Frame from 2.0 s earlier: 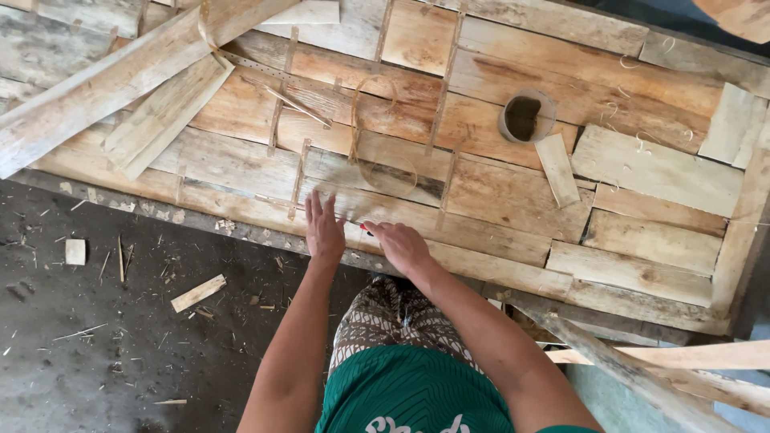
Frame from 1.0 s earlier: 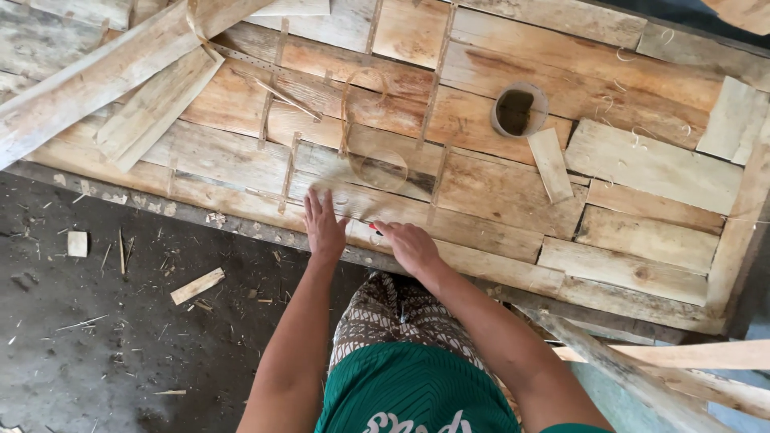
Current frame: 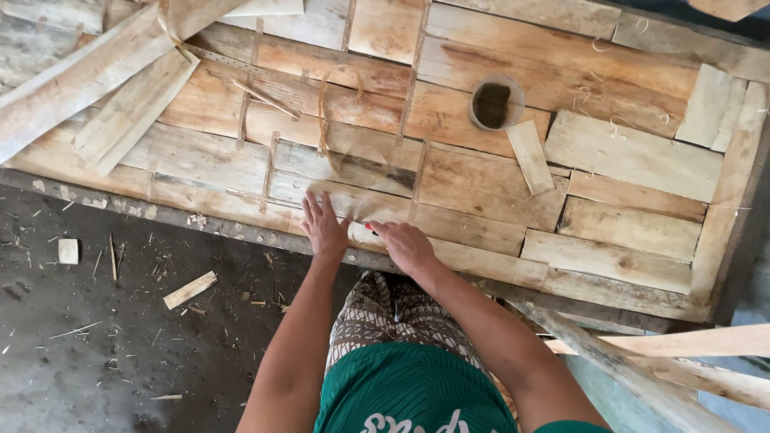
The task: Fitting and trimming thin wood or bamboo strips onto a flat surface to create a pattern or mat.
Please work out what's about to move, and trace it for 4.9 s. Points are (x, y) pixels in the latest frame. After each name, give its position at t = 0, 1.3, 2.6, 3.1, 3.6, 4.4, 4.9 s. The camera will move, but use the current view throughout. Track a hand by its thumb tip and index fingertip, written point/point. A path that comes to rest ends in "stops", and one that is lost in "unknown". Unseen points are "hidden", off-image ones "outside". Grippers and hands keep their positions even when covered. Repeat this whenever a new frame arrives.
red utility knife: (371, 227) (400, 239) (412, 239) (419, 244) (422, 250) (421, 247) (429, 249)
left hand: (351, 220)/(322, 192) (367, 229)/(340, 196) (379, 232)/(354, 200) (377, 233)/(353, 200) (377, 236)/(353, 204) (397, 238)/(369, 196) (397, 237)/(370, 196)
right hand: (390, 239)/(372, 223) (418, 249)/(402, 232) (427, 252)/(413, 234) (439, 255)/(422, 239) (428, 260)/(423, 243) (418, 251)/(428, 252) (426, 251)/(435, 252)

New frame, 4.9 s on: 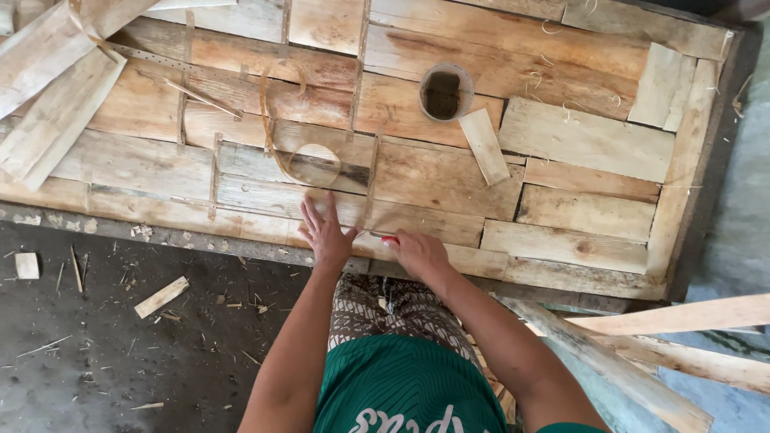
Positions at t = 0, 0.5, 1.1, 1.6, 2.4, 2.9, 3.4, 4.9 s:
red utility knife: (391, 241) (398, 244) (388, 240) (370, 237) (369, 236) (371, 232) (364, 235) (363, 235)
left hand: (360, 230)/(327, 190) (356, 233)/(328, 192) (344, 228)/(342, 226) (340, 226)/(340, 223) (343, 227)/(342, 224) (342, 225)/(342, 224) (328, 223)/(335, 215) (333, 228)/(336, 221)
right hand: (387, 243)/(398, 243) (396, 247)/(407, 245) (384, 243)/(398, 244) (370, 241)/(381, 241) (368, 240)/(379, 239) (374, 233)/(378, 235) (366, 239)/(374, 239) (363, 238)/(373, 239)

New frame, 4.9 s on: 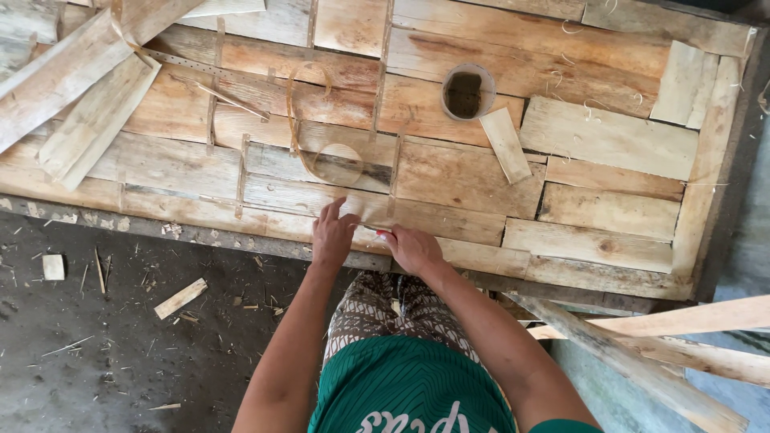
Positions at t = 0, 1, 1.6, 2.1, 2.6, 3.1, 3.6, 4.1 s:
red utility knife: (384, 232) (389, 231) (392, 231) (388, 231) (368, 226) (374, 226) stops
left hand: (354, 226)/(357, 219) (361, 222)/(361, 218) (357, 218)/(359, 217) (340, 222)/(347, 212) (339, 222)/(347, 212) (345, 224)/(346, 212) (346, 225)/(343, 209) (346, 225)/(342, 206)
right hand: (385, 235)/(394, 236) (386, 231)/(396, 234) (395, 228)/(398, 236) (391, 232)/(397, 236) (369, 225)/(380, 232) stops

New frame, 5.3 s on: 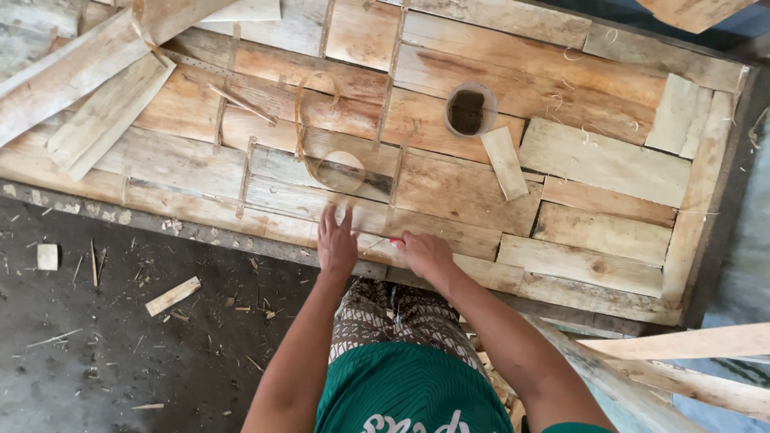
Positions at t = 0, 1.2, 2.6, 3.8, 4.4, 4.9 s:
red utility knife: (396, 239) (409, 244) (452, 254) (508, 270) (497, 258) (462, 247)
left hand: (360, 234)/(348, 205) (369, 235)/(344, 206) (407, 239)/(372, 213) (408, 240)/(375, 212) (398, 240)/(377, 217) (414, 262)/(406, 242)
right hand: (394, 242)/(404, 243) (409, 247)/(417, 247) (452, 257)/(458, 249) (510, 275)/(519, 278) (491, 276)/(503, 266) (461, 260)/(466, 249)

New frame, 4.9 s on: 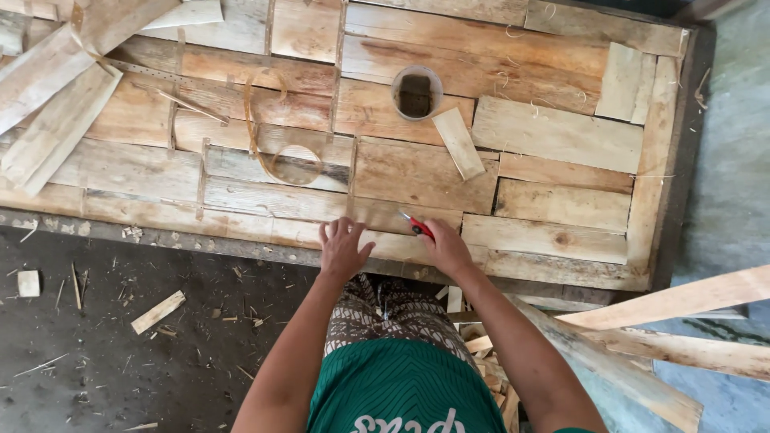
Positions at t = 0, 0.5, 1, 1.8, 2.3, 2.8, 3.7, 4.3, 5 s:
red utility knife: (420, 226) (417, 222) (416, 226) (434, 231) (438, 231) (431, 226) (417, 227) (409, 231) (431, 221)
left hand: (373, 245)/(364, 227) (364, 232)/(368, 205) (371, 231)/(373, 199) (378, 236)/(374, 204) (376, 237)/(375, 202) (375, 237)/(374, 201) (359, 234)/(369, 224) (358, 237)/(368, 235) (365, 237)/(368, 214)
right hand: (419, 238)/(424, 228) (431, 236)/(422, 216) (428, 239)/(420, 219) (431, 244)/(439, 233) (435, 244)/(443, 235) (428, 241)/(439, 229) (413, 235)/(419, 218) (424, 237)/(412, 225) (417, 233)/(433, 227)

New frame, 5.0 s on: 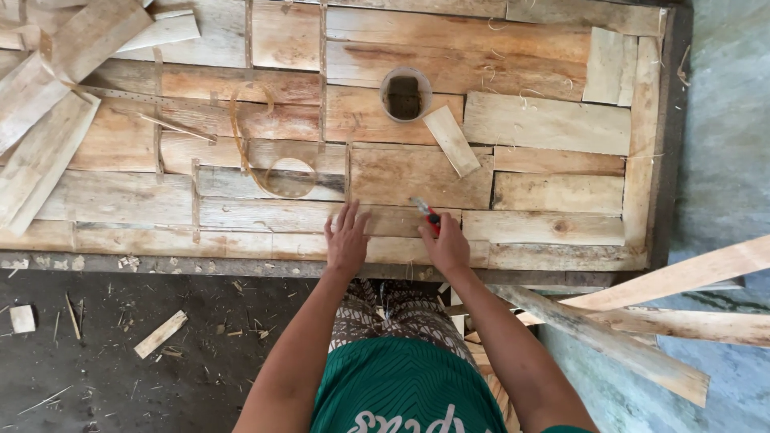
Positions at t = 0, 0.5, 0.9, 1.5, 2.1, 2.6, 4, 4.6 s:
red utility knife: (432, 218) (414, 233) (413, 233) (417, 239) (416, 238) (417, 225) (418, 204) (347, 167)
short pale veneer piece: (451, 141) (451, 141) (451, 141) (451, 141) (451, 141) (451, 141) (394, 176) (316, 121)
right hand: (420, 231)/(435, 223) (428, 244)/(418, 224) (428, 244)/(417, 224) (418, 249)/(427, 226) (423, 249)/(428, 221) (419, 239)/(427, 209) (400, 214)/(423, 199) (336, 176)/(354, 166)

